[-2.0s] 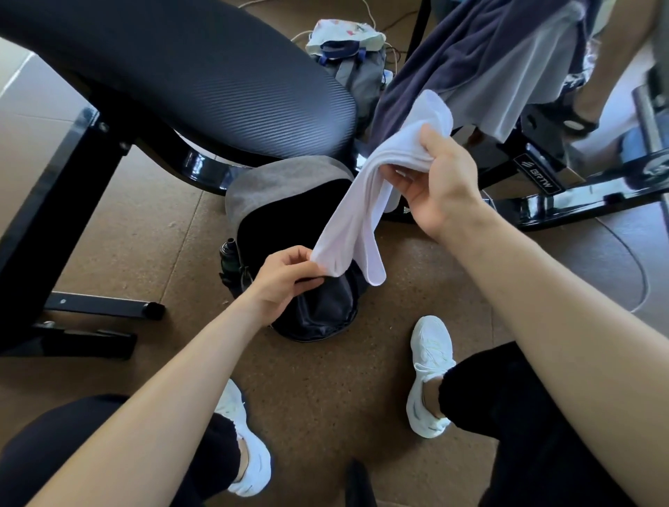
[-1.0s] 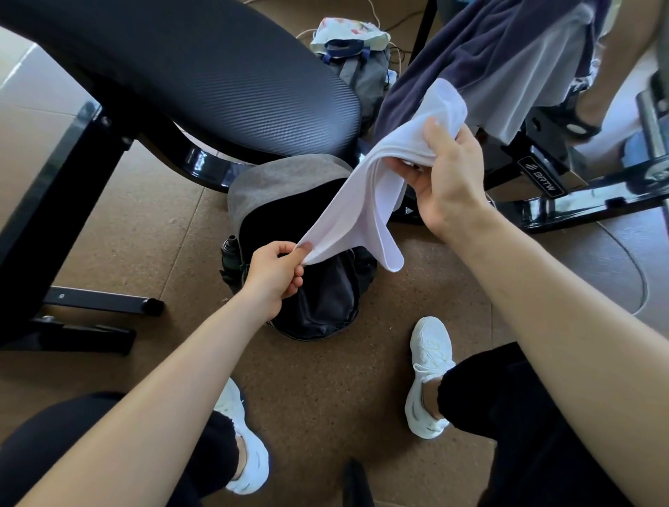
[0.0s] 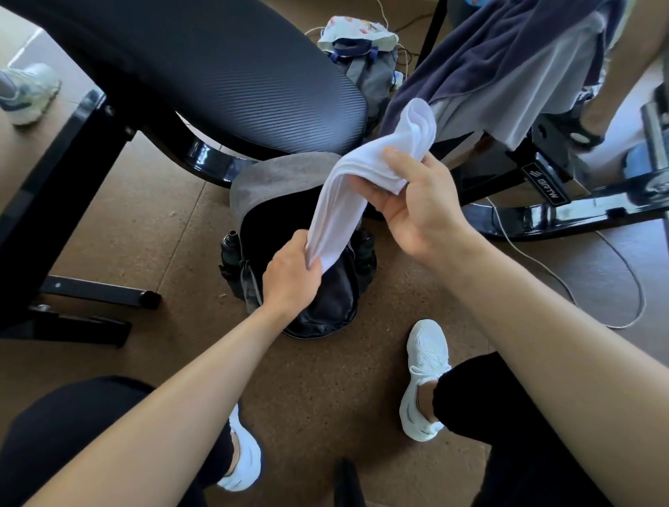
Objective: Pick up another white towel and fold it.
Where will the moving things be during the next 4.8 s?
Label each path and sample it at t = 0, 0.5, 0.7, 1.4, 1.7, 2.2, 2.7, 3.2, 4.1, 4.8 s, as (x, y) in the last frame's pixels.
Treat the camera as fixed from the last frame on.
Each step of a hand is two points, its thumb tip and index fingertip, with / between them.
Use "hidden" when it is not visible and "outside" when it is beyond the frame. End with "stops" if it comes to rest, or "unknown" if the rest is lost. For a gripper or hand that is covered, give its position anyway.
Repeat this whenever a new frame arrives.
white towel: (361, 172) (341, 214) (324, 217) (327, 240) (328, 250) (322, 257) (316, 230) (314, 223) (331, 231) (322, 244)
left hand: (315, 258)/(311, 245) (274, 236)/(279, 222) (252, 215)/(259, 216) (248, 211)/(247, 238) (290, 212)/(288, 242) (300, 207)/(320, 238) (256, 203)/(281, 221) (311, 241)/(268, 196) (330, 280)/(335, 229) (340, 259)/(316, 197)
right hand: (384, 155)/(379, 145) (428, 179)/(420, 169) (400, 193)/(395, 184) (389, 184)/(402, 209) (352, 199)/(370, 223) (303, 251)/(334, 242) (337, 198)/(326, 205) (332, 227)/(329, 177) (327, 206)/(326, 215) (320, 210)/(313, 204)

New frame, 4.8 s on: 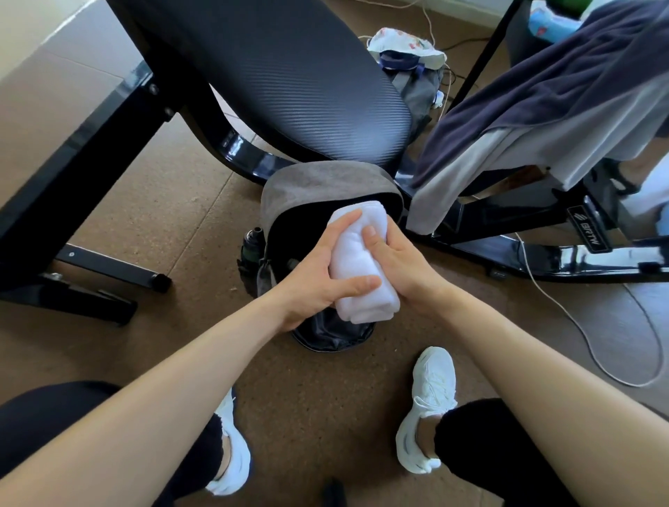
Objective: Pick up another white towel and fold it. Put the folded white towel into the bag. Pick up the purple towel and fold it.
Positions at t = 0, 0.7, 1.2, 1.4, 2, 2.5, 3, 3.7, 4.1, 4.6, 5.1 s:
white towel: (363, 261) (297, 270) (320, 244) (321, 254) (312, 259) hidden hidden (309, 259) (309, 259) (309, 259) hidden
purple towel: (544, 86) (544, 86) (544, 86) (544, 86) (544, 86) (581, 74) (623, 62) (567, 93) (500, 137) (425, 221) (345, 327)
left hand: (381, 281)/(361, 211) (310, 287)/(303, 239) (309, 264)/(327, 251) (330, 263)/(323, 266) (309, 267)/(312, 254) (345, 257)/(352, 262) (517, 127)/(509, 100) (404, 78)/(410, 86) (397, 128)/(402, 133) (412, 144)/(426, 152) (335, 246)/(341, 248)
right hand: (363, 225)/(354, 217) (376, 224)/(378, 202) (386, 208)/(379, 200) (384, 211)/(376, 198) (380, 216)/(371, 202) (409, 201)/(401, 196) (535, 135)/(572, 121) (525, 141)/(545, 122) (540, 124)/(543, 127) (441, 197)/(441, 184) (369, 291)/(377, 294)

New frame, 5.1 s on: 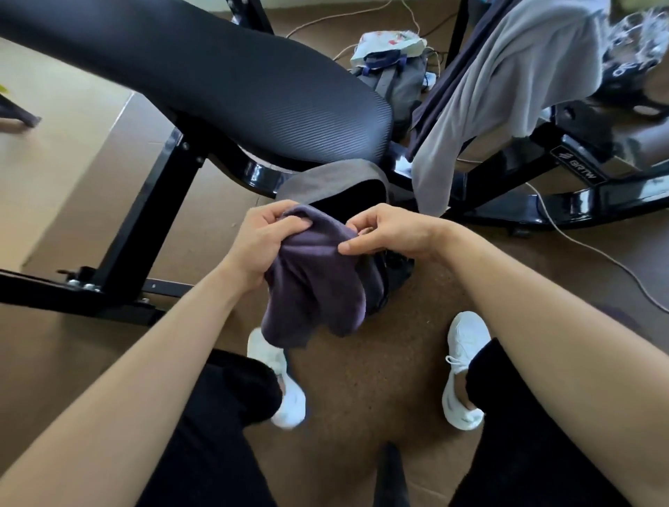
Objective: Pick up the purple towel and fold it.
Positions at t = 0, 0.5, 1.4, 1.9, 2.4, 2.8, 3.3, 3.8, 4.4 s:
purple towel: (316, 274) (288, 277) (350, 246) (336, 274) (320, 242) (315, 251) (313, 252) (316, 251) (317, 264)
left hand: (308, 224)/(313, 224) (279, 234)/(277, 232) (330, 257)/(322, 258) (332, 266)/(332, 259) (313, 234)/(312, 230) (323, 240)/(326, 240) (321, 240)/(331, 233) (325, 242)/(332, 240) (263, 237)/(273, 227)
right hand: (341, 252)/(349, 254) (350, 233)/(352, 240) (418, 183)/(425, 175) (353, 254)/(354, 253) (367, 218)/(349, 200) (344, 241)/(325, 228) (324, 237)/(352, 252) (326, 234)/(359, 251) (396, 278)/(397, 274)

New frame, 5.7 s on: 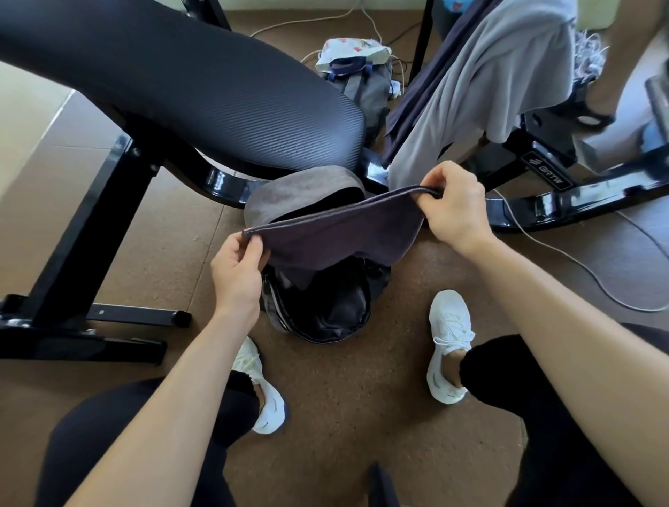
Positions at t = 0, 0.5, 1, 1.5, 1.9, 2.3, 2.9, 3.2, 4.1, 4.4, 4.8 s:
purple towel: (340, 232) (333, 236) (339, 266) (339, 273) (340, 270) (330, 240) (324, 274) (334, 256) (328, 248) (328, 266) (331, 272)
left hand: (254, 239)/(263, 231) (254, 234)/(260, 235) (320, 253)/(315, 251) (315, 263)/(329, 246) (334, 291)/(316, 235) (292, 232)/(290, 221) (312, 244)/(314, 231) (333, 285)/(326, 279) (234, 237)/(247, 244) (247, 242)/(252, 257) (297, 247)/(298, 247)
right hand: (418, 191)/(423, 186) (397, 191)/(405, 200) (337, 239)/(335, 238) (328, 253)/(330, 243) (346, 227)/(343, 228) (368, 198)/(362, 196) (320, 246)/(328, 239) (335, 208)/(340, 212) (408, 177)/(410, 198) (396, 198)/(405, 216) (345, 231)/(358, 236)

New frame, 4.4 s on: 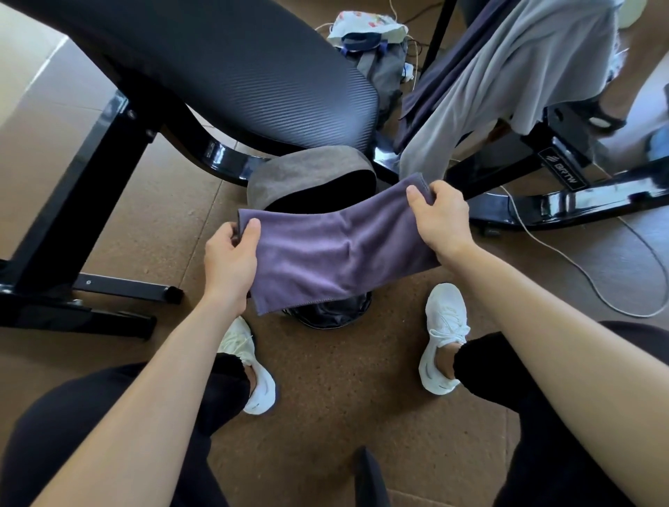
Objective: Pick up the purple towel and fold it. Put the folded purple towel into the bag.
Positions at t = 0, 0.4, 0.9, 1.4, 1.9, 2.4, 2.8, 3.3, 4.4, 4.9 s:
purple towel: (337, 251) (340, 257) (344, 268) (335, 242) (324, 247) (346, 239) (338, 241) (324, 243) (315, 230) hidden
left hand: (253, 219)/(258, 236) (307, 229)/(307, 228) (316, 225)/(339, 233) (276, 215)/(314, 237) (319, 252)/(292, 234) (345, 266)/(338, 220) (302, 230)/(307, 212) (335, 257)/(330, 217) (298, 255)/(319, 231) (317, 249)/(318, 245)
right hand: (413, 185)/(420, 204) (358, 215)/(372, 222) (330, 254)/(345, 240) (356, 211)/(351, 210) (346, 258)/(330, 226) (349, 261)/(335, 232) (353, 237)/(339, 229) (343, 245)/(339, 193) (363, 196)/(357, 168) (360, 197)/(362, 168)

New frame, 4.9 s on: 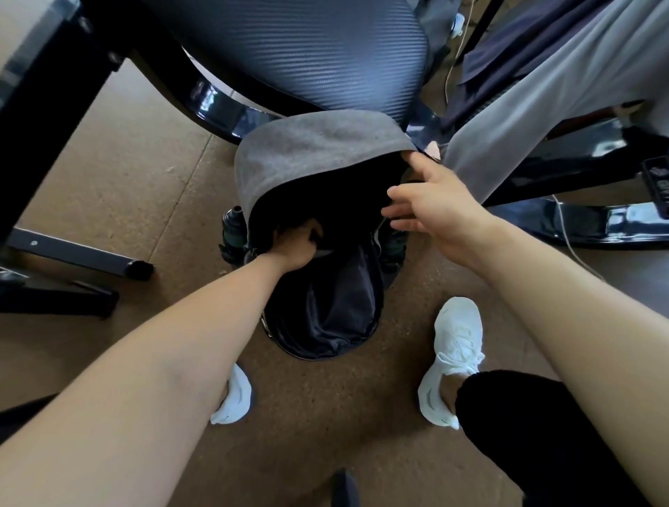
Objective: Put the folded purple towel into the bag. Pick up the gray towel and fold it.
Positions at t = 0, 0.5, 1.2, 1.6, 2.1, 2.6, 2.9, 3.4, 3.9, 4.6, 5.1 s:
gray towel: (570, 89) (570, 89) (570, 89) outside outside (535, 250) (535, 282) (392, 325) (370, 356) (340, 344) (330, 307)
left hand: (319, 243)/(321, 237) (328, 226)/(316, 233) (387, 233)/(391, 235) (615, 81)/(591, 5) (621, 52)/(631, 31) (588, 77)/(624, 24) (478, 213)/(507, 206) (363, 241)/(380, 252) (259, 210)/(272, 220) (347, 315)/(334, 303) (294, 249)/(283, 251)
right hand: (392, 193)/(399, 149) (395, 200)/(399, 148) (534, 121)/(542, 103) (642, 76)/outside outside (553, 172)/(544, 187) (506, 256)/(495, 243) (431, 343)/(456, 318) (395, 357)/(431, 355) (360, 314)/(396, 333) (389, 250)/(390, 264)

